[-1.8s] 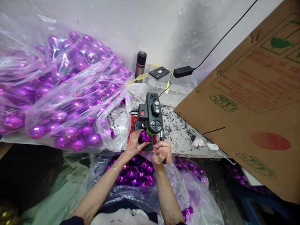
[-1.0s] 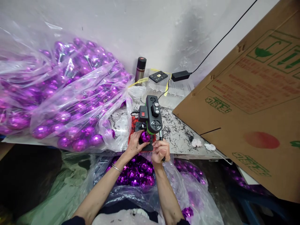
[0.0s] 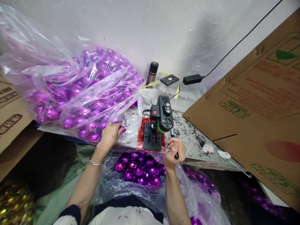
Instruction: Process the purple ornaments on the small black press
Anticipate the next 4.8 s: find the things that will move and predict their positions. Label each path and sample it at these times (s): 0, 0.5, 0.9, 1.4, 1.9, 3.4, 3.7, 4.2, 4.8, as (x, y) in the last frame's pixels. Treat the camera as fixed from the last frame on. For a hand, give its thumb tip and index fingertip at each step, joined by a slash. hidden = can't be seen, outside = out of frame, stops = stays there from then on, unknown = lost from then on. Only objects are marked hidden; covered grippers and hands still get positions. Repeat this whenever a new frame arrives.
shiny purple ball ornament: (120, 129) (131, 125) (145, 132) (152, 134) (154, 137) stops
press lever with black grip: (175, 148) (175, 147) (182, 142) (180, 144) (179, 145) (172, 149) (172, 149) (172, 149) (181, 146)
left hand: (122, 129)/(122, 127) (134, 126)/(132, 118) (145, 130)/(144, 126) (153, 138)/(150, 129) (154, 142)/(153, 131) stops
right hand: (174, 143)/(166, 149) (175, 143)/(167, 150) (182, 134)/(172, 144) (180, 138)/(170, 146) (178, 141)/(169, 148) (173, 149)/(163, 152) (173, 150)/(163, 152) (172, 149)/(163, 152) (179, 140)/(170, 148)

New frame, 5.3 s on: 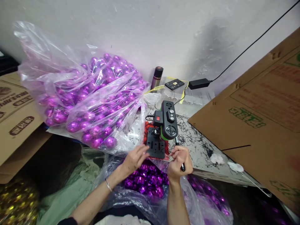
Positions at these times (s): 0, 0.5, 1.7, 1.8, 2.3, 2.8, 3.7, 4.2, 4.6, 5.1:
shiny purple ball ornament: hidden (135, 109) (152, 143) (153, 143) (157, 142) (157, 143) (158, 143) (156, 152) hidden hidden
press lever with black grip: (180, 157) (180, 158) (181, 156) (181, 157) (181, 157) (176, 157) (174, 157) (186, 154) (180, 156) (179, 157)
left hand: (146, 154)/(148, 146) (132, 112)/(133, 109) (155, 147)/(150, 136) (156, 147)/(152, 135) (158, 148)/(157, 137) (159, 148)/(157, 137) (160, 149)/(158, 137) (158, 160)/(158, 146) (135, 122)/(138, 121) (134, 116)/(133, 112)
right hand: (180, 152)/(171, 160) (179, 153)/(170, 160) (181, 151)/(171, 159) (180, 152)/(171, 159) (180, 152)/(171, 159) (177, 157)/(167, 160) (175, 159)/(166, 160) (185, 147)/(175, 157) (180, 151)/(171, 160) (180, 152)/(170, 159)

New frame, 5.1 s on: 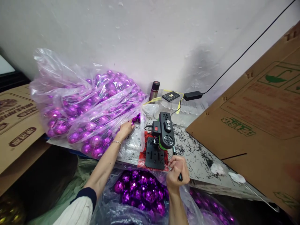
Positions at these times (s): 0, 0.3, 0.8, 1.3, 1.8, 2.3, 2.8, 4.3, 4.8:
shiny purple ball ornament: (134, 121) (135, 126) (149, 151) (156, 152) (156, 154) (157, 154) (157, 153) hidden hidden
shiny purple ball ornament: hidden hidden hidden hidden hidden hidden hidden (137, 119) (137, 126)
press lever with black grip: (178, 166) (178, 166) (183, 161) (182, 164) (174, 167) (174, 168) (174, 167) (179, 165) (179, 165)
left hand: (133, 126)/(133, 122) (138, 128)/(136, 124) (153, 153)/(148, 144) (158, 157)/(155, 145) (159, 158)/(156, 147) (159, 158)/(156, 147) (159, 157)/(156, 147) (136, 120)/(137, 118) (140, 127)/(139, 121)
right hand: (178, 161)/(169, 169) (178, 161)/(169, 169) (183, 154)/(174, 164) (180, 158)/(172, 166) (176, 167)/(166, 170) (175, 169)/(166, 170) (175, 169)/(166, 171) (181, 159)/(171, 168) (180, 159)/(170, 168)

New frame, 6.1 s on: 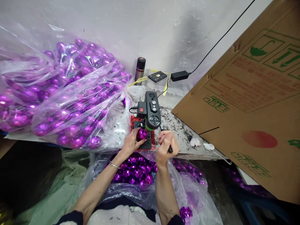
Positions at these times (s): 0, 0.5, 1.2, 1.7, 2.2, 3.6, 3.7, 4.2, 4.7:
shiny purple ball ornament: (142, 134) (144, 135) (144, 135) (144, 136) (141, 159) hidden hidden hidden hidden
shiny purple ball ornament: hidden hidden hidden hidden hidden (111, 123) (111, 123) (125, 126) (141, 134)
press lever with black grip: (166, 141) (163, 145) (159, 146) (156, 148) (163, 144) (162, 145) (161, 145) (163, 145) (165, 143)
left hand: (145, 139)/(141, 129) (146, 141)/(143, 130) (146, 141)/(143, 130) (146, 140)/(143, 129) (143, 164)/(141, 143) (109, 127)/(108, 118) (114, 126)/(111, 119) (124, 125)/(126, 122) (143, 138)/(138, 129)
right hand: (168, 134)/(159, 144) (163, 141)/(155, 148) (160, 147)/(152, 150) (159, 147)/(151, 150) (164, 139)/(156, 148) (162, 141)/(155, 149) (162, 141)/(155, 148) (163, 140)/(155, 148) (165, 137)/(157, 146)

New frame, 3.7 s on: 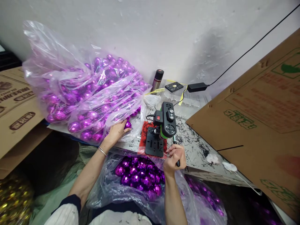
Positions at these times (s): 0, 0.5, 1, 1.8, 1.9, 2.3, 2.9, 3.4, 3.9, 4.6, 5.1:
shiny purple ball ornament: (127, 126) (141, 130) (153, 141) (156, 142) (156, 142) (157, 142) (157, 142) (154, 152) hidden hidden hidden
shiny purple ball ornament: hidden hidden hidden hidden hidden hidden hidden hidden hidden (146, 136) (152, 141)
press lever with black grip: (176, 154) (178, 154) (181, 152) (175, 154) (174, 154) (174, 155) (173, 154) (181, 150) (177, 152) (181, 151) (180, 152)
left hand: (129, 128)/(127, 122) (140, 129)/(142, 126) (155, 145)/(151, 135) (158, 147)/(155, 136) (158, 147)/(155, 136) (158, 147)/(155, 136) (158, 147)/(155, 137) (157, 159)/(154, 144) (130, 120)/(130, 118) (145, 134)/(146, 131) (155, 145)/(153, 136)
right hand: (177, 150)/(169, 156) (179, 149)/(169, 156) (182, 146)/(172, 154) (176, 153)/(167, 158) (176, 154)/(166, 157) (175, 156)/(165, 158) (173, 156)/(164, 158) (182, 145)/(173, 152) (179, 148)/(169, 154) (182, 145)/(172, 152) (180, 147)/(170, 152)

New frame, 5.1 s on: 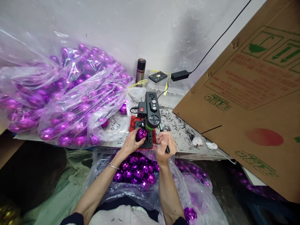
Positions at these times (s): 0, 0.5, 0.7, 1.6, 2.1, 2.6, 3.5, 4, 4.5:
left hand: (144, 138)/(141, 129) (144, 138)/(141, 128) (144, 137)/(140, 127) (146, 139)/(143, 129) (147, 140)/(143, 130) (148, 140)/(144, 130) (147, 141)/(144, 131) (123, 114)/(124, 109) (125, 107)/(124, 105)
right hand: (164, 136)/(156, 143) (164, 137)/(156, 145) (164, 137)/(157, 146) (163, 137)/(156, 144) (162, 142)/(154, 148) (161, 144)/(153, 149) (168, 135)/(159, 144) (163, 139)/(156, 147) (163, 139)/(155, 148)

